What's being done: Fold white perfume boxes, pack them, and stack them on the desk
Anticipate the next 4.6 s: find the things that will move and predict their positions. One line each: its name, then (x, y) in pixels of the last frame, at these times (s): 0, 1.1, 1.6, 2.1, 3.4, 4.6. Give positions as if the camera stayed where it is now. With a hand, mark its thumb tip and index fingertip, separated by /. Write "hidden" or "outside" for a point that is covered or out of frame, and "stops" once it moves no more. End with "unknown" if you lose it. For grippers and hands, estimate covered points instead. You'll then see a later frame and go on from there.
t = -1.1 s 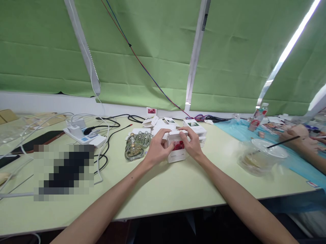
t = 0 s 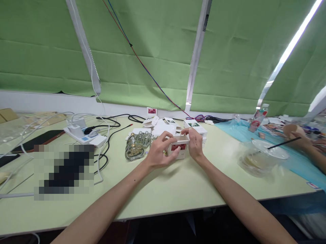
left hand: (177, 148)/(178, 144) (172, 141)/(172, 140) (173, 141)/(170, 136) (174, 142)/(172, 137) (176, 144)/(175, 144) (176, 142)/(175, 143)
right hand: (191, 130)/(182, 135) (191, 132)/(187, 129) (190, 134)/(185, 132) (185, 137)/(182, 134) (189, 128)/(175, 131) (191, 124)/(177, 128)

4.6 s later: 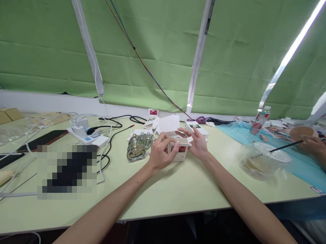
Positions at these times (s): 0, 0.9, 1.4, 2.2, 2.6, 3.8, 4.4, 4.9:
plain white cardboard insert: (169, 125) (164, 128) (164, 128) (164, 129) (162, 127) (158, 123) (159, 122) (162, 122)
left hand: (178, 144)/(177, 144) (160, 123)/(160, 131) (159, 123)/(162, 128) (163, 125)/(166, 128) (160, 124)/(159, 126) (171, 132)/(155, 121) (171, 133)/(154, 121) (173, 135)/(156, 120)
right hand: (193, 126)/(179, 129) (190, 126)/(179, 135) (190, 128)/(180, 139) (186, 131)/(178, 141) (188, 128)/(180, 137) (158, 121)/(154, 110) (158, 123)/(152, 106) (160, 129)/(152, 109)

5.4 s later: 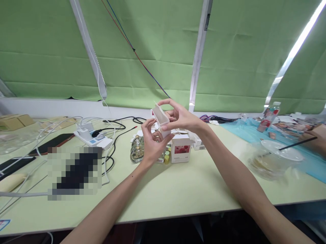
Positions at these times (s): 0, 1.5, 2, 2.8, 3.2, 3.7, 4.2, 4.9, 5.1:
plain white cardboard insert: (162, 120) (167, 117) (173, 114) (171, 118) stops
left hand: (174, 134)/(156, 121) (172, 132)/(158, 117) (172, 132)/(167, 120) stops
right hand: (161, 130)/(157, 108) (167, 111)/(166, 100) (174, 98)/(173, 106) (172, 100)/(168, 114) (173, 100)/(169, 113) (172, 101)/(170, 114) (170, 101)/(166, 114) (171, 101)/(168, 113) (171, 101)/(168, 112)

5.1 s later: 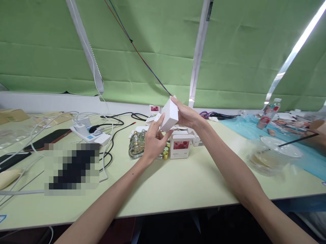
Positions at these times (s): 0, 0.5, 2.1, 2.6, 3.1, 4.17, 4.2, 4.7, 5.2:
plain white cardboard insert: (169, 114) (168, 115) (168, 112) (168, 111) (176, 106) (174, 105) (174, 106) (171, 101) (170, 103)
left hand: (172, 131)/(165, 113) (171, 131)/(164, 114) (170, 129)/(162, 111) (171, 130)/(163, 111) (166, 130)/(163, 122) (174, 143)/(180, 140) (174, 143)/(179, 140) (168, 137)/(171, 138) (170, 137)/(172, 138)
right hand: (170, 95)/(167, 108) (169, 96)/(166, 109) (162, 103)/(166, 105) (163, 103)/(165, 105) (168, 98)/(174, 97) (163, 107)/(180, 85) (163, 107)/(180, 85) (160, 110)/(180, 74) (159, 112)/(177, 77)

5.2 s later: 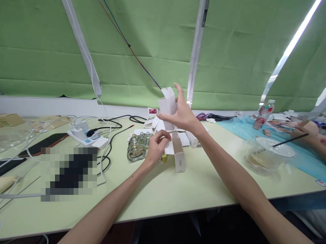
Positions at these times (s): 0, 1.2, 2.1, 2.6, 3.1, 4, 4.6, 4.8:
plain white cardboard insert: (168, 106) (184, 126) (181, 129) stops
right hand: (156, 116)/(174, 81) (179, 123)/(186, 107) (174, 141)/(184, 105) (175, 141)/(185, 107) (176, 139)/(186, 106) (178, 132)/(187, 109) (175, 135)/(185, 108) (176, 137)/(185, 108)

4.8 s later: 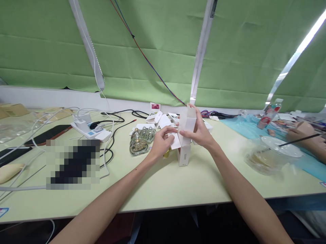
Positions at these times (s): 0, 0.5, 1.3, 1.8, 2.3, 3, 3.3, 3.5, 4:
white perfume box with red picture: (184, 154) (184, 153) (183, 153) (183, 153) (182, 153) (183, 152) (183, 152) (183, 151) (179, 146)
left hand: (173, 139)/(177, 133) (173, 139)/(177, 134) (179, 133)/(178, 131) (180, 136)/(178, 128) (189, 147)/(177, 126) (188, 146)/(181, 127) (188, 146)/(180, 127) (188, 146)/(180, 126) (188, 145)/(178, 124)

